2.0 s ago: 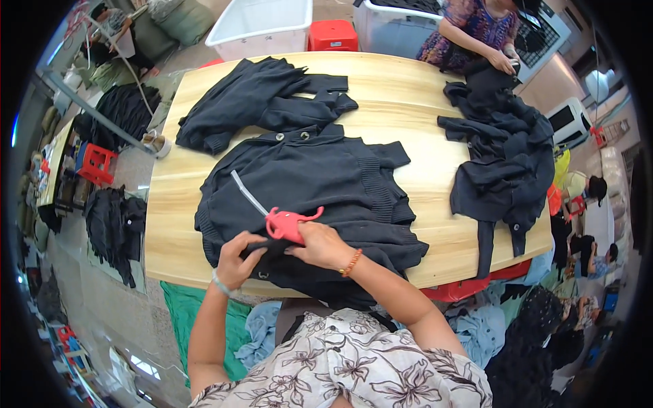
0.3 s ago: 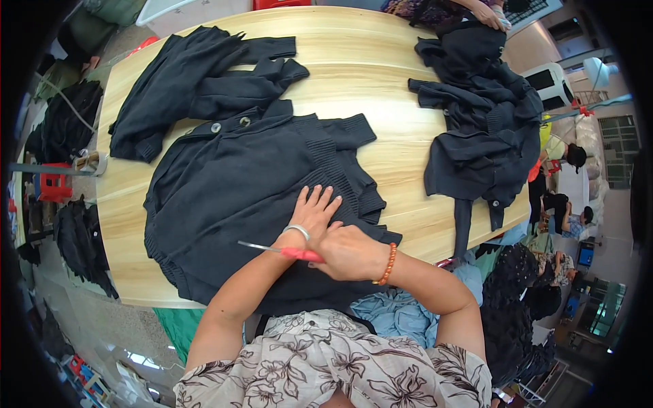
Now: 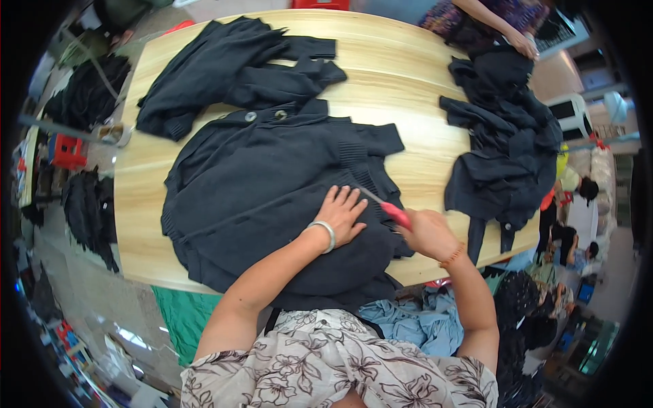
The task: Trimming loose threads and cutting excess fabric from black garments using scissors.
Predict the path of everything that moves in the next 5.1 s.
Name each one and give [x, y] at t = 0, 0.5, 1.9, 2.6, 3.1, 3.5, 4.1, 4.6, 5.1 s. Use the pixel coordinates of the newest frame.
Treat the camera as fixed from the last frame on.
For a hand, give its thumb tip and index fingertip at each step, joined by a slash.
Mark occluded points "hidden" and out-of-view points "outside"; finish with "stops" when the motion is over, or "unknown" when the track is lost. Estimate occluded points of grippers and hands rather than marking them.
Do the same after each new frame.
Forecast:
red thread trimmer with long metal blade: [393, 212] [332, 258] [339, 262] [261, 292] [275, 294] [266, 299] [279, 187] [296, 98] [354, 191]
black buttoned cardigan: [281, 209] [274, 205] [276, 195] [277, 194] [292, 193] [281, 196] [308, 73] [254, 47] [238, 66]
left hand: [363, 225]/[365, 200] [248, 248]/[238, 223] [182, 181]/[179, 178] [180, 173]/[174, 167] [201, 202]/[198, 194] [183, 191]/[174, 179] unknown
right hand: [395, 233]/[402, 224] [342, 273]/[342, 257] [325, 270]/[334, 272] [274, 303]/[285, 295] [288, 305]/[297, 296] [277, 314]/[291, 302] [383, 177]/[391, 161] [303, 113]/[324, 109] [351, 206]/[359, 208]

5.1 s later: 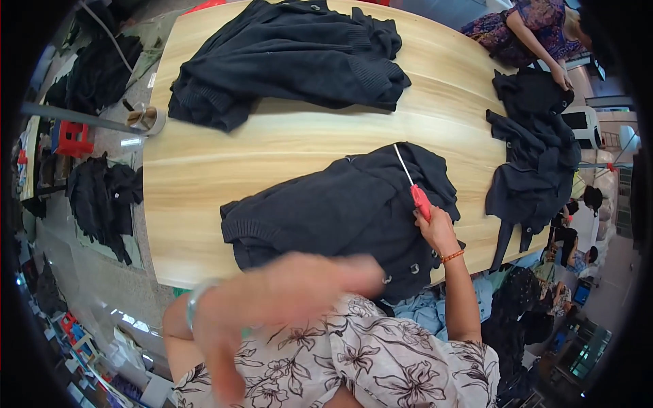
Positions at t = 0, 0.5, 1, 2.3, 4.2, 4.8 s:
red thread trimmer with long metal blade: [418, 197] [415, 223] [427, 295] [510, 299] [459, 291] [402, 298]
left hand: [226, 394]/[353, 282] outside [404, 314]/[420, 287] outside/[443, 387] [406, 358]/[419, 337] [288, 269]/[278, 258]
right hand: [416, 211]/[421, 213] [417, 238]/[422, 235] [435, 300]/[434, 286] [500, 288]/[512, 286] [468, 291]/[477, 284] [418, 300]/[408, 291]

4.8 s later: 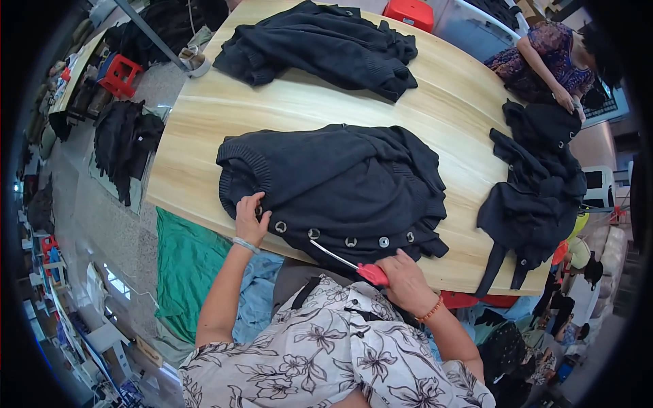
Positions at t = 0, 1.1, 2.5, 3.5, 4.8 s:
red thread trimmer with long metal blade: [369, 272] [344, 274] [405, 291] [431, 294] [460, 55]
black buttoned cardigan: [335, 192] [338, 189] [364, 198] [341, 185] [336, 148]
left hand: [268, 213]/[263, 196] [282, 227]/[280, 220] [375, 252]/[385, 237] [405, 249]/[405, 246] [268, 55]/[264, 51]
right hand: [386, 283]/[377, 264] [352, 286]/[354, 270] [407, 303]/[410, 290] [425, 302]/[429, 300] [453, 74]/[464, 70]

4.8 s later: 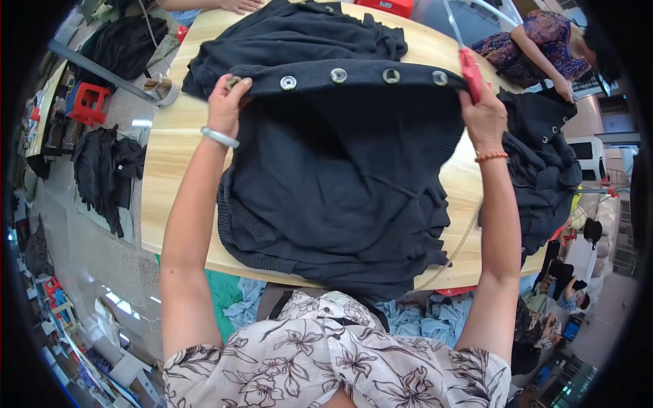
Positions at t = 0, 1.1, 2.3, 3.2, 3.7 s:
red thread trimmer with long metal blade: [468, 67] [364, 157] [324, 193] [437, 189] [457, 216]
black buttoned cardigan: [337, 173] [348, 195] [373, 191] [351, 197] [351, 185]
left hand: [247, 80]/[242, 75] [271, 194]/[274, 189] [261, 193]/[259, 192] [229, 189]/[227, 195] [399, 229]/[409, 206]
right hand: [461, 90]/[472, 84] [345, 208]/[361, 166] [318, 226]/[335, 208] [444, 211]/[450, 204] [456, 228]/[464, 223]

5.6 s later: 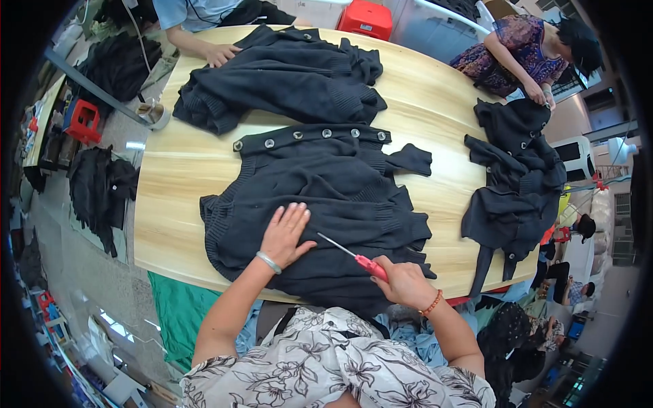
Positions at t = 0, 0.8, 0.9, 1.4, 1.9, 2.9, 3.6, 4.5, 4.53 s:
red thread trimmer with long metal blade: [366, 264] [310, 238] [300, 241] [252, 258] [302, 246] [394, 134] [435, 96] [382, 182] [384, 183]
black buttoned cardigan: [318, 209] [317, 215] [319, 217] [317, 225] [315, 215] [321, 198] [316, 166] [287, 121] [288, 121]
left hand: [312, 243]/[305, 212] [246, 213]/[241, 196] [243, 212]/[240, 198] [210, 220]/[211, 212] [215, 222]/[214, 213] [253, 167]/[228, 148] [229, 110]/[229, 87] [224, 172]/[211, 146] [228, 177]/[215, 151]
right hand: [372, 279]/[375, 265] [319, 251]/[325, 241] [308, 256]/[313, 244] [272, 273]/[277, 262] [308, 258]/[327, 257] [370, 150]/[392, 142] [418, 116]/[419, 112] [377, 203]/[387, 190] [379, 203]/[387, 193]

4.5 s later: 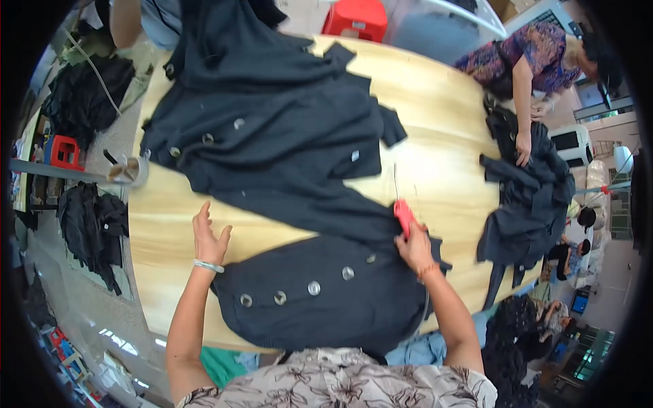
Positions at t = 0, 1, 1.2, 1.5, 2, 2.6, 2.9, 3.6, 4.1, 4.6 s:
red thread trimmer with long metal blade: [402, 214] [405, 260] [421, 303] [412, 310] [354, 336] [350, 331] [340, 338] [377, 336] [392, 335] [410, 325]
black buttoned cardigan: [321, 294] [336, 298] [334, 303] [324, 306] [321, 301] [323, 303] [329, 297] [346, 303] [352, 298] [358, 292]
left hand: [226, 228]/[206, 201] [232, 310]/[240, 301] [248, 328]/[251, 316] [253, 322]/[249, 314] [255, 319]/[250, 315] [288, 316]/[281, 306] [287, 317]/[279, 316] [324, 307]/[323, 302] [347, 296]/[345, 293] [360, 285]/[358, 275]
right hand: [398, 237]/[405, 225] [409, 288]/[411, 272] [429, 314]/[432, 302] [427, 318]/[430, 308] [367, 339]/[361, 329] [359, 339]/[358, 327] [352, 348]/[352, 334] [382, 346]/[384, 333] [398, 346]/[401, 334] [415, 335]/[419, 327]

